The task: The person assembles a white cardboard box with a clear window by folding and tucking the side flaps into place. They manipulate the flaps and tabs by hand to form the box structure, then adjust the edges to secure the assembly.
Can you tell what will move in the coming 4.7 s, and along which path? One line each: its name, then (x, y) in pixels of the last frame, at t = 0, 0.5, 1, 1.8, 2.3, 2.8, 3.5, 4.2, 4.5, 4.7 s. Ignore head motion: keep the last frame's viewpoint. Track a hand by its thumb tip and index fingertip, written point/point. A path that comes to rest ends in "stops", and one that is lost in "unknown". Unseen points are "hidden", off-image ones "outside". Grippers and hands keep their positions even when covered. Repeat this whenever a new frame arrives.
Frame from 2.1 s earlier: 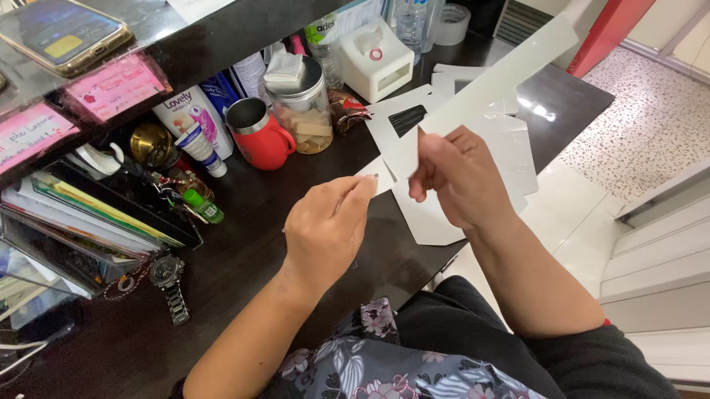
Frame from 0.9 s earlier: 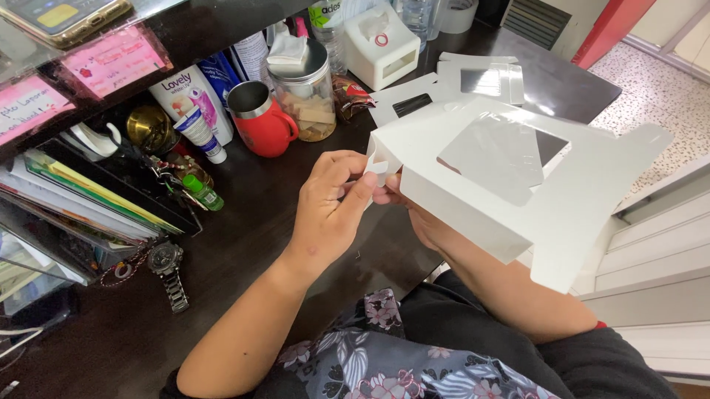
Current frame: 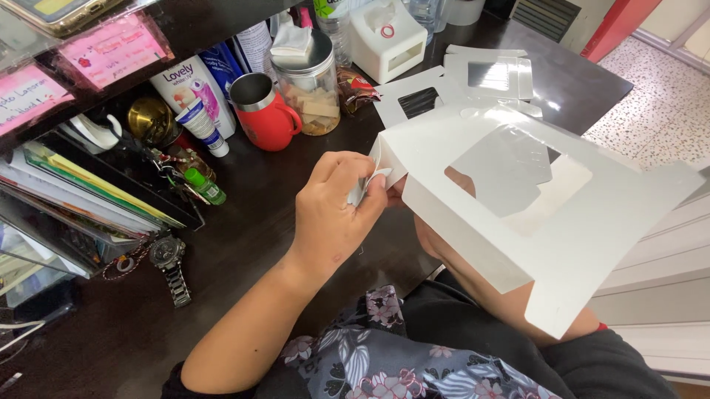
white window box being folded: (505, 194) (503, 206) (506, 229) (419, 195) (384, 140) (348, 189) (320, 177) (325, 210) (321, 216) (314, 218)
left hand: (378, 173)/(372, 175) (383, 173)/(380, 179) (396, 184)/(399, 171) (366, 179)/(366, 141) (340, 165)/(338, 157) (374, 194)/(385, 181) (370, 180)/(360, 155) (344, 196)/(340, 184) (335, 210)/(332, 200) (333, 214)/(330, 205)
right hand: (417, 183)/(413, 185) (414, 192)/(409, 195) (400, 180)/(395, 186) (390, 187)/(383, 181) (466, 153)/(489, 107) (428, 176)/(420, 167) (421, 178)/(425, 169) (411, 200)/(409, 184) (411, 197)/(407, 183) (410, 188)/(413, 177)

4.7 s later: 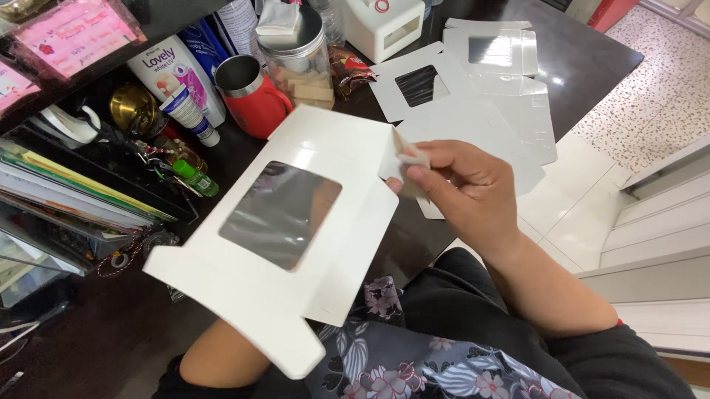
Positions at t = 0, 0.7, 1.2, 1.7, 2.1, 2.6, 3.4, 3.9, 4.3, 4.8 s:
white window box being folded: (308, 205) (307, 193) (307, 210) (313, 198) (318, 226) (334, 234) (314, 246) (332, 262) (389, 228) (367, 216)
left hand: (330, 200)/(327, 191) (394, 178)/(387, 170) (406, 190)/(399, 184) (399, 199)/(397, 184) (393, 204)/(392, 184) (328, 202)/(331, 188) (364, 210)/(370, 189) (378, 216)/(388, 192) (339, 171)/(380, 152) (300, 312)/(388, 147)
right hand: (407, 173)/(410, 161) (409, 178)/(407, 166) (417, 169)/(416, 163) (415, 176)/(411, 165) (419, 182)/(427, 168) (417, 196)/(421, 185) (404, 204)/(409, 177) (402, 211)/(405, 188) (441, 166)/(446, 136) (434, 157)/(442, 138)

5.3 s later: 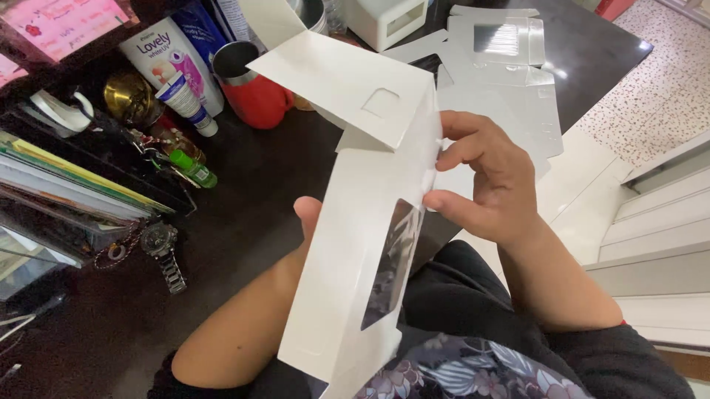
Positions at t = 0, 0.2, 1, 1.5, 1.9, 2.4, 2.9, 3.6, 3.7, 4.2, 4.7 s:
white window box being folded: (372, 177) (371, 177) (361, 178) (359, 179) (311, 184) (339, 178) (347, 160) (355, 100) (360, 98) (376, 99) (364, 118)
left hand: (298, 208)/(424, 190) (307, 206)/(418, 184) (312, 192)/(348, 175) (373, 180)/(406, 148) (400, 181)/(410, 140) (419, 178)/(430, 177) (397, 207)/(430, 164) (403, 189)/(412, 141) (401, 189)/(412, 141) (390, 190)/(418, 153) (383, 185)/(393, 171)
right hand: (430, 192)/(445, 171) (424, 183)/(442, 159) (419, 170)/(431, 153) (432, 170)/(434, 159) (419, 174)/(431, 158) (425, 169)/(427, 160) (418, 173)/(419, 161) (415, 161)/(422, 145) (409, 168)/(422, 146) (403, 173)/(411, 167) (400, 167)/(401, 161)

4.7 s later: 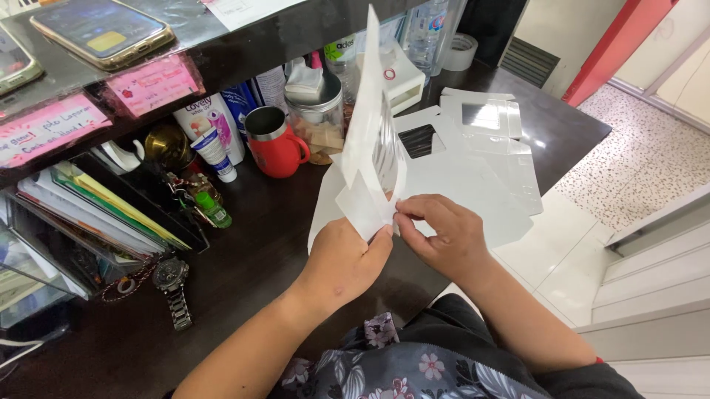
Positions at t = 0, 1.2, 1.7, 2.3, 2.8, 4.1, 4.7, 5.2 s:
white window box being folded: (368, 172) (387, 172) (365, 244) (352, 234) (347, 236) (355, 246) (356, 224) (356, 195)
left hand: (385, 229)/(392, 217) (370, 235)/(392, 216) (331, 278)/(342, 272) (327, 269)/(304, 228) (318, 262)/(320, 240) (341, 301)/(345, 292) (324, 251)/(354, 246) (335, 242)/(347, 235)
right hand: (399, 214)/(400, 209) (434, 191)/(458, 158) (399, 266)/(392, 233) (393, 260)/(384, 234) (384, 259)/(390, 267) (429, 269)/(415, 221) (392, 170)/(387, 136) (381, 161)/(408, 138)

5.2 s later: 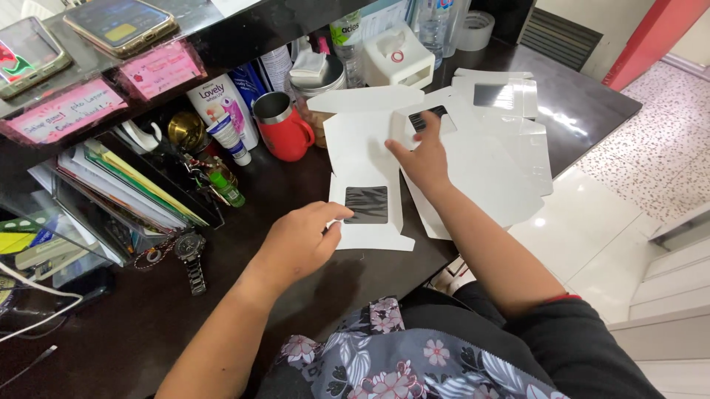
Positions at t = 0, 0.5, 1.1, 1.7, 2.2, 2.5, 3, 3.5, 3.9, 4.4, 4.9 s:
white window box being folded: (364, 177) (343, 169) (347, 149) (349, 163) (341, 192) (341, 187) (341, 193) (333, 199) (334, 194) (314, 213) (373, 133)
left hand: (339, 221)/(351, 215) (339, 204)/(298, 131) (315, 177)/(313, 159) (315, 182)/(315, 167) (347, 191)/(317, 181) (354, 196)/(326, 187) (369, 210)/(343, 202) (359, 209)/(320, 165) (361, 208)/(300, 154) (354, 224)/(309, 184) (396, 248)/(375, 194)
right hand: (392, 144)/(421, 121) (389, 169)/(384, 150) (389, 189)/(377, 187) (388, 205)/(372, 201) (382, 196)/(379, 179) (375, 196)/(376, 180) (386, 197)/(380, 191) (382, 200)/(378, 191) (382, 205)/(377, 198) (388, 225)/(387, 213) (386, 226)/(448, 135)

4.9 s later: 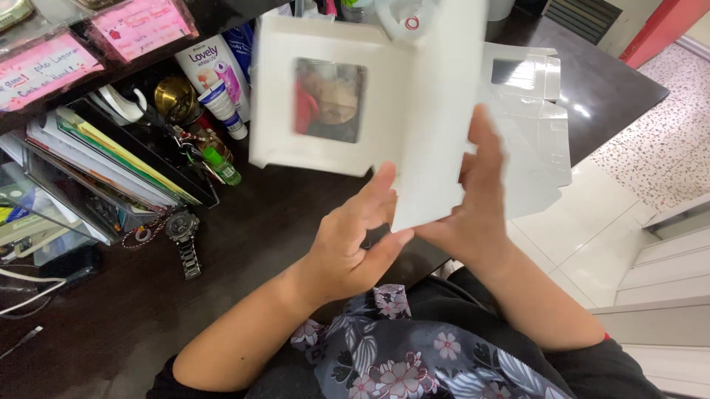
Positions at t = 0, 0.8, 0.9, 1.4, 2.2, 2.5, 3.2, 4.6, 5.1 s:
white window box being folded: (388, 111) (399, 213) (401, 224) (384, 221) (376, 233) (380, 228) (388, 212) (398, 211) (388, 242)
left hand: (407, 237)/(389, 179) (391, 285)/(390, 267) (384, 274)/(376, 256) (361, 252)/(364, 226) (401, 247)/(402, 230) (378, 224)/(380, 214) (386, 248)/(394, 235) (391, 257)/(371, 262) (376, 240)/(378, 244)
right hand: (397, 214)/(471, 116) (452, 215)/(445, 190) (440, 225)/(433, 215) (415, 228)/(401, 208) (393, 285)/(388, 266) (393, 264)/(400, 262) (395, 258)/(393, 254) (405, 251)/(411, 251) (416, 241)/(401, 225)

